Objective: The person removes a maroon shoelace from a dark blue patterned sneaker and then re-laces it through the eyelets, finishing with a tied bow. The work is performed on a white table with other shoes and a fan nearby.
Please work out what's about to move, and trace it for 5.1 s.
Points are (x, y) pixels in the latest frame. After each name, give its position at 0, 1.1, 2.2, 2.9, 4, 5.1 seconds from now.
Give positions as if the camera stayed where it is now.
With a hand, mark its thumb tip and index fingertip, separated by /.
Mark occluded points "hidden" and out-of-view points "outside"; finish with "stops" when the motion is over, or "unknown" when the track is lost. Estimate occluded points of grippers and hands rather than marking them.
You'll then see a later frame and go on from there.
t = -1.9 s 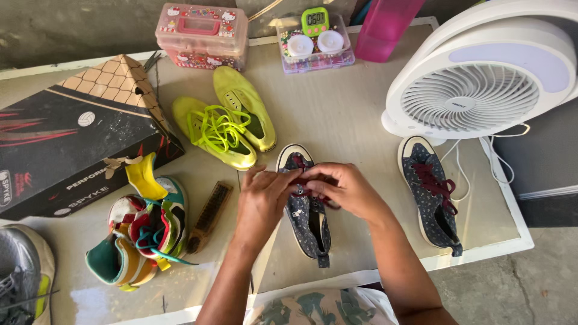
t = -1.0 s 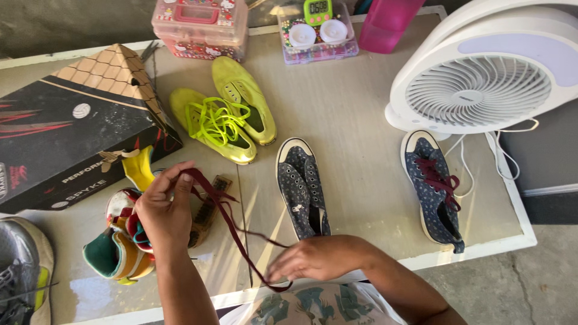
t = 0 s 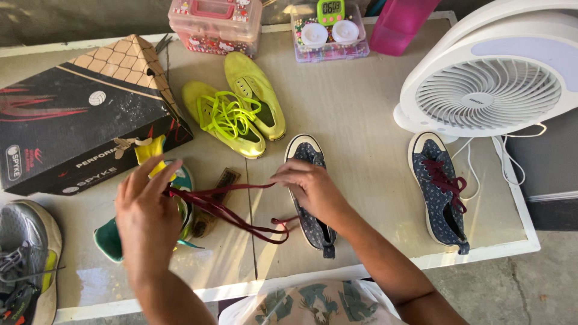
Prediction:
maroon shoelace: (226, 208) (225, 202) (236, 192) (240, 192) (368, 160) (281, 207)
left hand: (160, 196)/(176, 162) (281, 164)/(277, 163) (307, 160)/(304, 152) (305, 165)/(304, 162) (303, 168)/(299, 155) (202, 195)/(201, 185)
right hand: (282, 187)/(271, 181) (300, 167)/(301, 164) (318, 155)/(320, 149) (323, 165)/(319, 154) (570, 158)/(568, 152) (298, 192)/(300, 192)

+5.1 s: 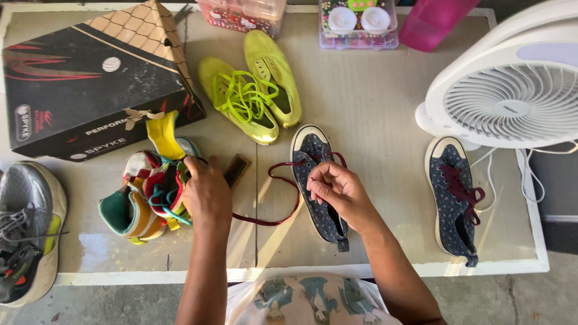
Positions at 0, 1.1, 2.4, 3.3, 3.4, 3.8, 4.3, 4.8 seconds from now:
maroon shoelace: (291, 199) (289, 183) (303, 172) (335, 164) (321, 167) (304, 162) (275, 214) (329, 190)
dark blue patterned sneaker: (318, 185) (318, 185) (318, 185) (318, 185) (318, 185) (318, 185) (318, 185) (319, 171)
left hand: (211, 178)/(210, 167) (317, 209)/(326, 204) (284, 130)/(288, 134) (331, 148)/(333, 141) (346, 150)/(348, 146) (177, 93)/(182, 95) (143, 170)/(152, 176) (326, 256)/(330, 256)
right hand: (312, 185)/(314, 186) (337, 169)/(336, 170) (353, 159)/(337, 142) (361, 161)/(361, 148) (344, 163)/(337, 151) (382, 210)/(373, 214) (346, 230)/(346, 227) (315, 219)/(314, 202)

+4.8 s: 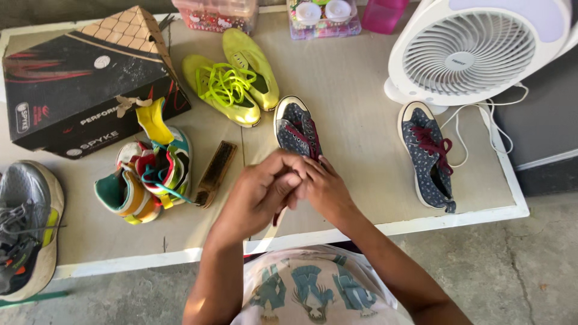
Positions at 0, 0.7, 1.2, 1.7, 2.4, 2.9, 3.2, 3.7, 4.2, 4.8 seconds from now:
maroon shoelace: (305, 144) (306, 136) (293, 161) (306, 150) (308, 113) (312, 173) (305, 177) (303, 174) (300, 127) (301, 135)
dark blue patterned sneaker: (299, 140) (296, 119) (302, 114) (301, 86) (301, 86) (301, 86) (301, 86) (300, 159) (302, 95) (303, 107)
left hand: (299, 177)/(303, 176) (311, 188)/(318, 196) (284, 121)/(283, 117) (307, 118)/(309, 115) (324, 173)/(326, 155) (322, 221)/(324, 223) (322, 231)/(324, 235) (310, 183)/(313, 182) (280, 135)/(301, 113) (293, 110)/(292, 106)
right hand: (302, 189)/(298, 172) (302, 175)/(296, 163) (300, 192)/(284, 182) (337, 143)/(324, 131) (306, 69)/(300, 78) (310, 116)/(301, 123) (300, 109)/(294, 117) (328, 107)/(323, 119) (288, 186)/(284, 188) (311, 107)/(317, 105)

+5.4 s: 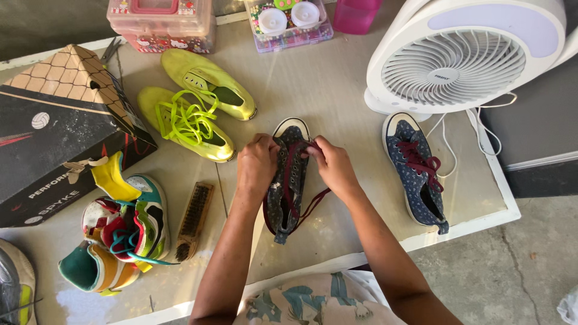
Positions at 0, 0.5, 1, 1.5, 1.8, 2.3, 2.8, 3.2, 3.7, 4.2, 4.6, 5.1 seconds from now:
maroon shoelace: (291, 176) (292, 178) (287, 231) (280, 219) (278, 211) (287, 209) (286, 210) (303, 192) (318, 170) (316, 167) (313, 160) (291, 160)
dark blue patterned sneaker: (288, 179) (288, 180) (281, 197) (281, 197) (281, 197) (281, 197) (281, 197) (281, 197) (281, 197) (289, 182) stops
left hand: (276, 147)/(273, 146) (275, 149)/(271, 143) (263, 227)/(268, 220) (265, 228)/(263, 219) (274, 213)/(268, 199) (297, 206)/(290, 191) (281, 186)/(285, 176) (297, 186)/(287, 162) (262, 163)/(267, 152) (283, 164)/(278, 153) (280, 166)/(273, 162) (242, 164)/(243, 159)
right hand: (310, 149)/(315, 149) (308, 149)/(311, 142) outside (313, 236)/(297, 242) (304, 247)/(283, 226) (289, 231)/(262, 186) (321, 219)/(267, 153) (309, 160)/(303, 136) (460, 132)/(446, 134) (331, 166)/(329, 164) (327, 163)/(335, 150) (309, 157)/(311, 162)

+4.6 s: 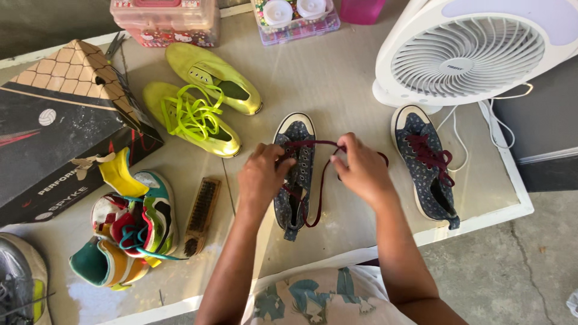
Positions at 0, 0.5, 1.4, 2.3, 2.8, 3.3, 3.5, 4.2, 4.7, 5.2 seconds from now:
maroon shoelace: (318, 153) (295, 154) (288, 156) (307, 143) (314, 138) (311, 144) (311, 151) (305, 145) stops
left hand: (284, 161)/(277, 157) (245, 159)/(246, 153) (197, 190)/(200, 176) (293, 151)/(292, 144) (328, 190)/(326, 186) (314, 168)/(311, 168) (304, 155)/(301, 155) (295, 154)/(296, 150) (296, 156)/(297, 150) (298, 158)/(298, 152)
right hand: (332, 157)/(340, 143) (313, 151)/(315, 155) (331, 174)/(332, 182) (381, 158)/(379, 148) (391, 142)/(396, 122) (326, 172)/(325, 153) (315, 164)/(315, 162) (318, 153)/(320, 151) (314, 151)/(318, 149) (309, 150)/(314, 145)

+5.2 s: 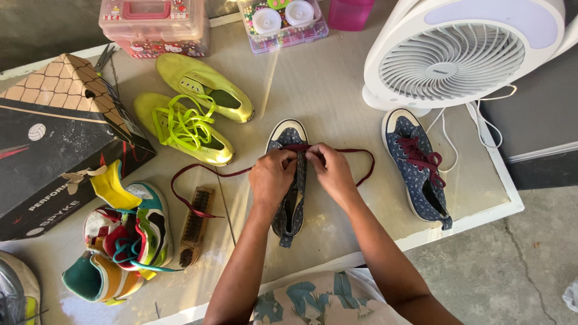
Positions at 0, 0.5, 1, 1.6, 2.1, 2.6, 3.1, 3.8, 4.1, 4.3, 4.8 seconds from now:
maroon shoelace: (298, 149) (282, 159) (271, 164) (265, 167) (269, 163) (268, 165) (263, 168) (239, 173) (228, 174) (227, 176) (261, 171)
left hand: (294, 163)/(294, 157) (257, 185)/(258, 181) (294, 166)/(292, 163) (275, 186)/(268, 177) (293, 176)/(288, 174) (294, 200)/(290, 197) (288, 215)/(288, 210) (209, 196)/(214, 191) (203, 224)/(212, 212) (201, 213)/(210, 204) (261, 169)/(260, 169)
right hand: (304, 154)/(310, 150) (299, 181)/(300, 159) (302, 172)/(308, 165) (303, 172)/(308, 166) (302, 150)/(300, 149) (304, 152)/(303, 151) (298, 168)/(307, 150) (287, 176)/(294, 163) (287, 178)/(291, 166) stops

